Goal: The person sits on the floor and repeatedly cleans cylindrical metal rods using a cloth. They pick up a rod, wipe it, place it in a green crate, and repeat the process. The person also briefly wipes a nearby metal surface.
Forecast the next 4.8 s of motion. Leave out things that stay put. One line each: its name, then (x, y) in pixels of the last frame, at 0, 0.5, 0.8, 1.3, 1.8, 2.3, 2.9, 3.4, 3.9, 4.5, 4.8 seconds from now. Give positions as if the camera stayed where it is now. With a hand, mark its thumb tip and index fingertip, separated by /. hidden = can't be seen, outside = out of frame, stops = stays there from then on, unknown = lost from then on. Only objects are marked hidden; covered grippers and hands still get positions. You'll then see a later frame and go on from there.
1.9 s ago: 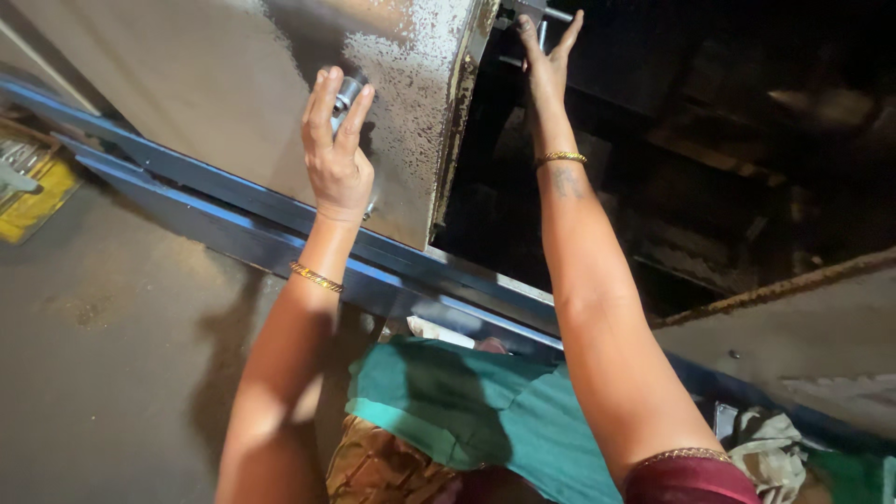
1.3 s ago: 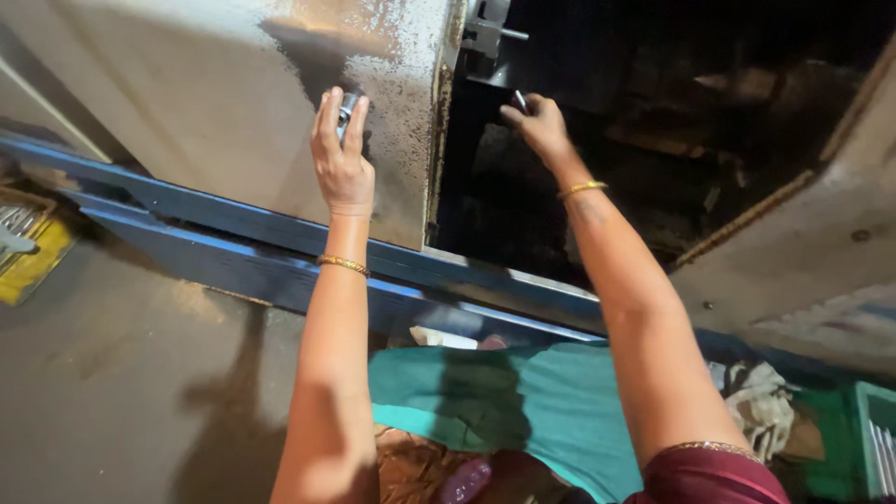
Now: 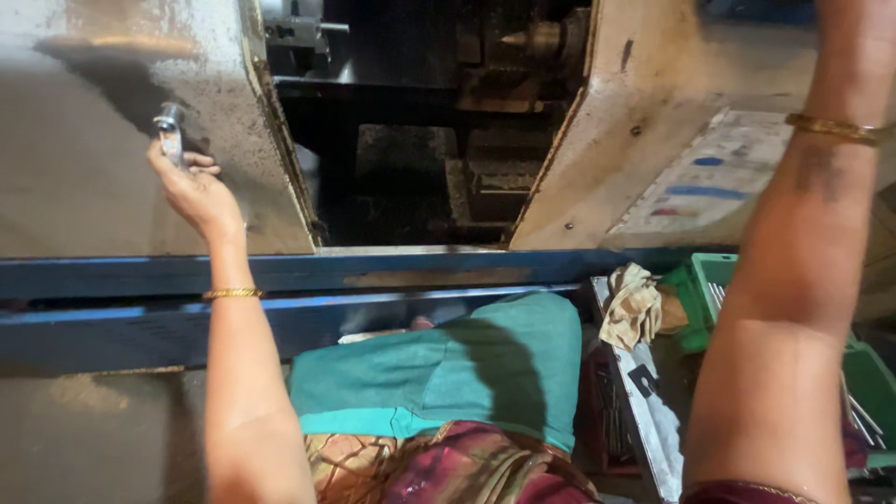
beige sliding machine door with metal handle: (98, 126) (119, 148) (170, 142) (303, 127) (345, 130) (348, 139) (358, 209) stops
short shiny metal rod: hidden hidden (624, 76) (630, 82) (632, 81) (592, 160) (613, 236) (491, 298) (498, 325) stops
left hand: (195, 174)/(166, 128) (240, 170)/(226, 143) (319, 180)/(313, 159) (439, 197)/(442, 177) (489, 194)/(498, 180) (474, 233)/(472, 202) (443, 328)/(454, 314) (484, 301)/(474, 278) (517, 326)/(498, 308) (505, 313)/(496, 312) (497, 310)/(492, 316)

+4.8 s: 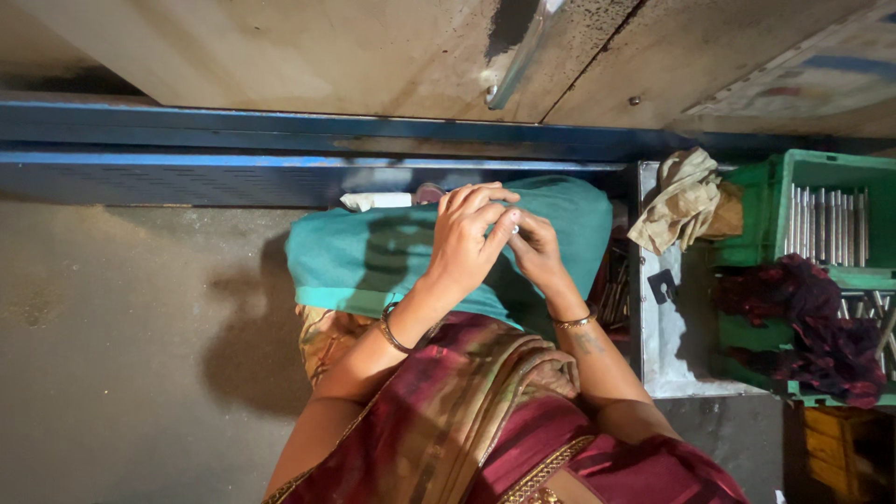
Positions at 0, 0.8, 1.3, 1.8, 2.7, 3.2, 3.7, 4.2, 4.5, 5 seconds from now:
short shiny metal rod: (514, 230) (612, 209) (657, 287) (627, 247) (515, 249) (512, 248) (518, 241) (504, 243) stops
small black notched gauge: (661, 284) hidden hidden hidden (490, 235) stops
left hand: (515, 216)/(509, 220) (516, 240)/(531, 224) (538, 256)/(554, 249) (532, 253)/(545, 239) (486, 201)/(490, 230) stops
right hand: (504, 226)/(498, 221) (602, 225)/(600, 219) (645, 296)/(659, 299) (617, 262)/(638, 250) (513, 259)/(518, 245) (512, 257)/(516, 251) (514, 263)/(520, 246) (513, 249)/(509, 253) (515, 249)/(511, 255) (513, 252)/(509, 261)

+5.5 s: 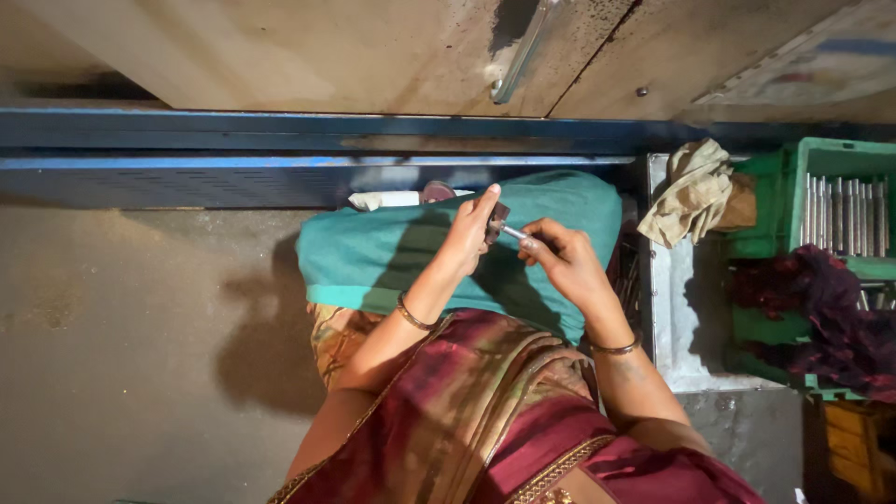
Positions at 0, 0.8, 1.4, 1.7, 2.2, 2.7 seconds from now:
short shiny metal rod: (517, 235) (511, 233) (510, 237) (508, 231) (520, 241) (615, 221)
small black notched gauge: (496, 221) (497, 225) (497, 226) (493, 221) (501, 228) (581, 236)
left hand: (494, 187)/(496, 218) (496, 189)/(497, 221) (497, 190)/(499, 224) (492, 186)/(494, 218) (500, 189)/(500, 225) (579, 204)/(578, 221)
right hand: (521, 240)/(520, 237) (519, 238)/(513, 233) (517, 240)/(514, 243) (514, 238)/(511, 226) (526, 246)/(518, 244) (589, 239)/(607, 230)

